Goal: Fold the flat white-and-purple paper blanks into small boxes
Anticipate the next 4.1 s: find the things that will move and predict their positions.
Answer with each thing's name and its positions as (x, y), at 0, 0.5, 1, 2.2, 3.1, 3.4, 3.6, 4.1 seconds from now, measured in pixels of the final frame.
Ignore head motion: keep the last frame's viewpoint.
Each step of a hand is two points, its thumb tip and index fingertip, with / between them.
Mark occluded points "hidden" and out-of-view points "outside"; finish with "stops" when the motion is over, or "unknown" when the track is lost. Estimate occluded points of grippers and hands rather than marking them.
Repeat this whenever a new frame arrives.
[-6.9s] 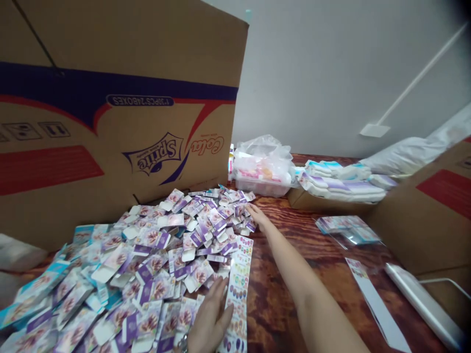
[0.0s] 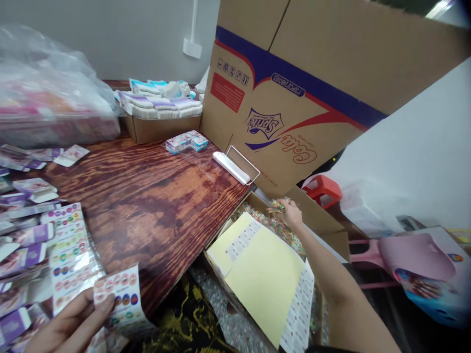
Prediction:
bunch of small colorful packets: (277, 209) (174, 217) (139, 237) (146, 230) stops
right hand: (276, 214)/(277, 204) (176, 219)/(168, 205) (150, 236)/(136, 214) outside unknown

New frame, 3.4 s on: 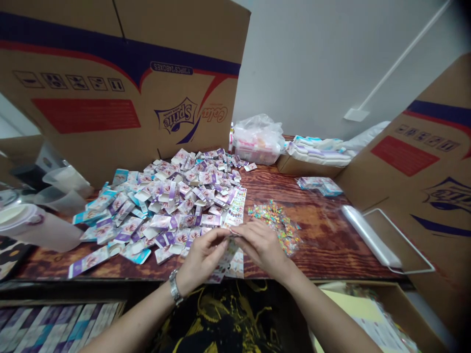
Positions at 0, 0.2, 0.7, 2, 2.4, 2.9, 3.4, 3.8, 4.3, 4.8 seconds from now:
colorful nail sticker sheet: (230, 234) (226, 232) (228, 252) (226, 256) (274, 258) (269, 257) (254, 249) (256, 242) (251, 211) (242, 215)
white-and-purple paper box: hidden hidden hidden hidden hidden hidden hidden (212, 204) (222, 205) (223, 225)
left hand: (226, 243)/(230, 236) (221, 243)/(230, 249) (221, 235)/(235, 241) (229, 263)/(227, 255) (232, 258)/(233, 253) (235, 250)/(237, 248) (250, 244)/(254, 245) (219, 223)/(224, 215) (223, 208)/(225, 209) (223, 212)/(229, 225)
right hand: (238, 239)/(231, 229) (247, 238)/(236, 230) (243, 250)/(233, 244) (232, 263)/(229, 261) (274, 254)/(275, 252) (271, 256)/(270, 259) (257, 251)/(254, 247) (256, 243)/(254, 243) (255, 215)/(251, 212) (246, 223)/(240, 223)

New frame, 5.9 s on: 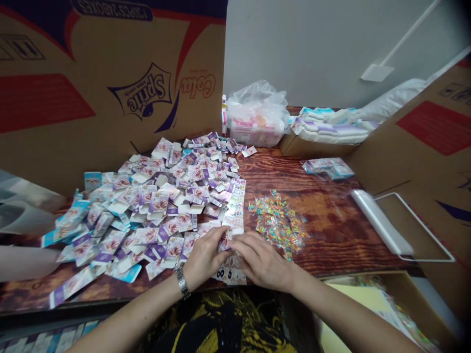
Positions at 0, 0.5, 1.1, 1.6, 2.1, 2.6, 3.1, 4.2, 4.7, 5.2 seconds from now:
colorful nail sticker sheet: (232, 270) (232, 270) (232, 270) (232, 270) (232, 270) (232, 270) (234, 253) (225, 239) (232, 241) (264, 259)
white-and-purple paper box: (226, 241) (230, 244) (230, 238) (230, 236) (228, 237) (285, 187) (292, 182) stops
left hand: (228, 249)/(231, 229) (230, 252)/(237, 234) (223, 246)/(230, 227) (225, 243)/(230, 222) (225, 240)/(225, 218) (221, 231)/(223, 215) (228, 252)/(231, 241) (232, 241)/(236, 232) (228, 240)/(233, 239) (238, 266)/(237, 261)
right hand: (242, 254)/(228, 244) (240, 243)/(234, 234) (238, 236)/(234, 231) (236, 236)/(230, 231) (234, 247)/(229, 230) (283, 195)/(280, 191) (232, 223)/(231, 208) (243, 232)/(232, 222) (234, 249)/(228, 243) (262, 262)/(259, 265)

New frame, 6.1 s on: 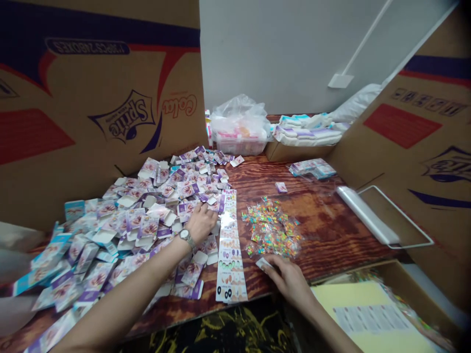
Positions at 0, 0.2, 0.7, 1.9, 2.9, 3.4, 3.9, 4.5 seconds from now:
colorful nail sticker sheet: (263, 264) (263, 249) (231, 242) hidden hidden hidden hidden hidden
white-and-purple paper box: (211, 206) (210, 203) (221, 260) (221, 255) (222, 253) (222, 258) (225, 247) (224, 247)
left hand: (214, 216)/(219, 220) (215, 211)/(215, 206) (220, 251)/(222, 237) (215, 266)/(225, 238) (217, 260)/(221, 236) (219, 265)/(226, 246) (219, 260)/(226, 244) (218, 259)/(224, 244)
right hand: (265, 263)/(263, 263) (266, 251)/(266, 256) (235, 245)/(232, 244) (233, 261)/(227, 260) (233, 259)/(224, 253) (230, 255)/(225, 253) (233, 253)/(228, 243) (232, 253)/(226, 241)

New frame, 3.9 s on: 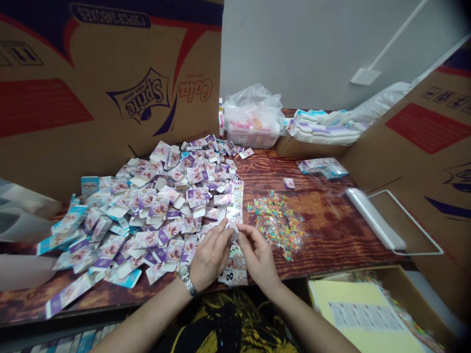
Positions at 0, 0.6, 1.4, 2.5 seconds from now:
left hand: (225, 245)/(234, 230) (224, 244)/(232, 230) (225, 244)/(228, 221) (234, 243)/(231, 215)
right hand: (240, 239)/(236, 229) (239, 239)/(234, 227) (236, 234)/(231, 231) (243, 225)/(241, 213)

